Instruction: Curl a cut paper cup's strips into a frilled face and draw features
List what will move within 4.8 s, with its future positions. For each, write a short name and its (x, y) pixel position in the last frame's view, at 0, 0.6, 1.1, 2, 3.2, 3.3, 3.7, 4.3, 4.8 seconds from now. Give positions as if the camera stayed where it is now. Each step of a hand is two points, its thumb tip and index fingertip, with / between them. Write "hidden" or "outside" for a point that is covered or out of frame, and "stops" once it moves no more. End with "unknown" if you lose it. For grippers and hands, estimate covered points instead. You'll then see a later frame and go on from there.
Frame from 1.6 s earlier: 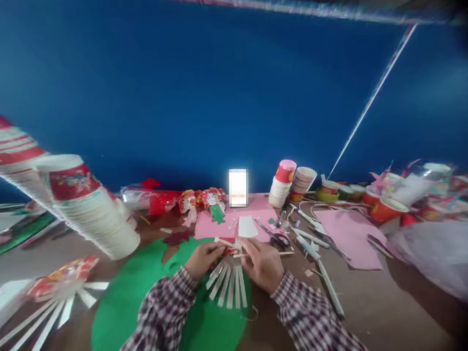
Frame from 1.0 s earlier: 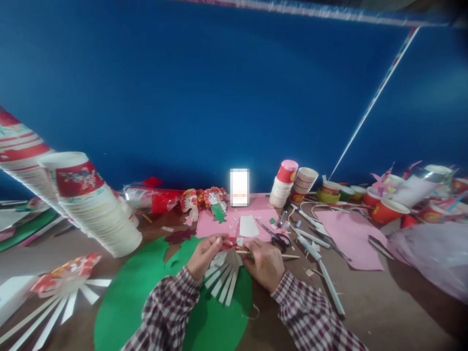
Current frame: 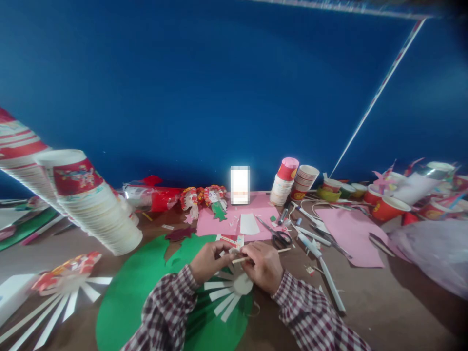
cut paper cup with fanned strips: (238, 280) (238, 273) (234, 263) stops
left hand: (234, 253)/(236, 254) (231, 250)/(232, 249) (232, 251)/(233, 243) (235, 261)/(240, 247) (237, 254)/(239, 256) (236, 254)/(238, 257) (237, 257)/(238, 256) (238, 254)/(246, 247) (236, 267)/(242, 260)
right hand: (242, 257)/(242, 256) (244, 254)/(245, 250) (246, 255)/(243, 252) (249, 253)/(244, 241) (247, 259)/(240, 245) (245, 258)/(240, 244) (245, 258)/(239, 245) (249, 253)/(245, 239) (243, 258)/(241, 242)

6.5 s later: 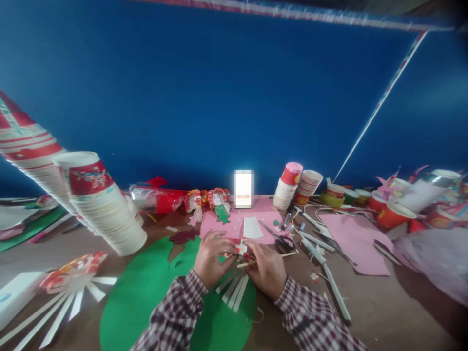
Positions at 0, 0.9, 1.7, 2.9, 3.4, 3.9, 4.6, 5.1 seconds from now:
cut paper cup with fanned strips: (239, 269) (239, 271) (239, 269) (239, 284) (241, 286) (242, 293) (246, 300) (248, 299)
thin wooden stick: (266, 259) (261, 263) (269, 261) (284, 258) (274, 254) (275, 254) (273, 246) (275, 249)
left hand: (236, 255)/(238, 255) (239, 264)/(238, 263) (221, 236)/(224, 235) (241, 252)/(243, 253) (240, 254)/(242, 248) (244, 256)/(247, 251) (245, 253)/(246, 260) (246, 256)/(248, 260)
right hand: (250, 262)/(244, 243) (244, 269)/(238, 257) (249, 261)/(245, 242) (256, 247)/(251, 240) (250, 253)/(245, 250) (253, 253)/(247, 249) (253, 252)/(247, 244) (251, 255)/(246, 250)

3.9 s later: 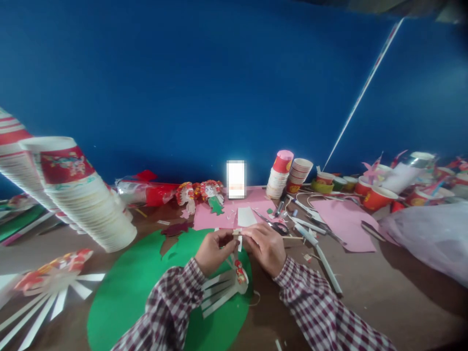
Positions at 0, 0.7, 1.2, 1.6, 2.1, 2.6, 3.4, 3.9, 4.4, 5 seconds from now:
left hand: (238, 241)/(242, 237) (239, 237)/(241, 245) (240, 240)/(243, 245) (239, 235)/(239, 249) (239, 235)/(238, 249) (239, 238)/(240, 247) (240, 243)/(242, 246) (236, 247)/(237, 251) (238, 241)/(237, 249) (236, 243)/(240, 243)
right hand: (247, 237)/(242, 234) (247, 235)/(241, 228) (245, 238)/(240, 234) (245, 239)/(240, 238) (245, 239)/(239, 239) (244, 240)/(239, 238) (244, 240)/(242, 242) (241, 245)/(238, 243) stops

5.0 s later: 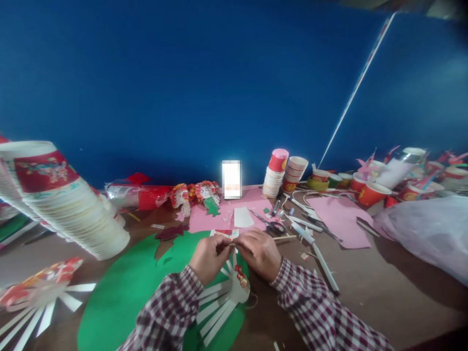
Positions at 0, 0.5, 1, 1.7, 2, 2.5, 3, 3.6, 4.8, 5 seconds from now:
thin wooden stick: (265, 240) (267, 239) (267, 241) (267, 242) (269, 242) (271, 246) (272, 246) (271, 247) (267, 247) (266, 246)
left hand: (232, 246)/(236, 246) (233, 242)/(234, 250) (233, 243)/(232, 257) (231, 245)/(234, 253) (231, 246)/(234, 250) (232, 245)/(232, 240) (233, 241)/(234, 235) (235, 242)/(235, 236) (229, 254)/(229, 263) (227, 254)/(228, 264)
right hand: (237, 246)/(233, 243) (238, 247)/(234, 247) (238, 248)/(234, 248) (237, 247)/(233, 244) (237, 247)/(233, 244) (236, 246)/(234, 242) (239, 245)/(234, 243) (238, 247)/(235, 245) (232, 255)/(230, 253) (232, 255)/(228, 251)

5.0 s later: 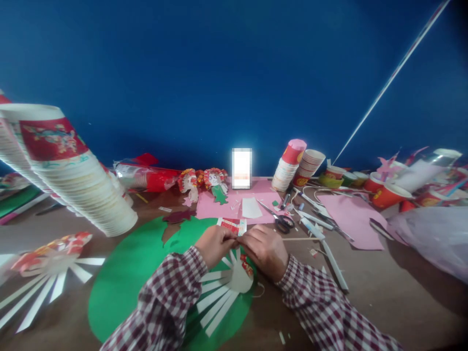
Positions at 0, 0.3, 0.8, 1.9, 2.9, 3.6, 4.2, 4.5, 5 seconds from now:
cut paper cup with fanned strips: (237, 275) (237, 274) (238, 272) (241, 263) (238, 262) (237, 261) stops
left hand: (236, 243)/(236, 252) (238, 242)/(238, 248) (237, 243)/(237, 245) (240, 243)/(244, 227) (242, 233)/(241, 245) (239, 239)/(240, 237) (242, 235)/(238, 226) (240, 236)/(239, 230) (237, 240)/(239, 229)

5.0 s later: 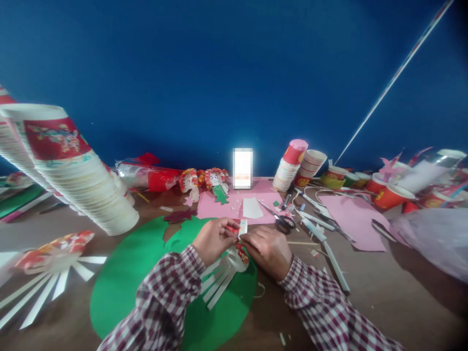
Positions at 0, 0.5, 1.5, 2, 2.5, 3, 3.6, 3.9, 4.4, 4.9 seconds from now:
cut paper cup with fanned strips: (235, 259) (235, 259) (236, 261) (236, 259) (236, 259) (237, 259) (237, 259) (238, 258) (240, 249) (240, 247)
thin wooden stick: (279, 242) (279, 242) (274, 234) (279, 233) (278, 233) (277, 233) (275, 230) (276, 232) (278, 227) (279, 228)
left hand: (238, 240)/(240, 229) (234, 242)/(243, 230) (237, 245)/(234, 247) (234, 247)/(233, 248) (234, 246)/(233, 247) (234, 247)/(234, 247) (233, 246)/(234, 246) (235, 244)/(236, 245) (229, 237)/(234, 217) (218, 224)/(221, 215)
right hand: (243, 243)/(241, 239) (244, 243)/(244, 244) (243, 243)/(244, 244) (242, 243)/(246, 246) (242, 243)/(247, 245) (242, 243)/(246, 245) (245, 241)/(246, 243) (244, 241)/(245, 241) (249, 235)/(250, 236) (250, 235)/(248, 234)

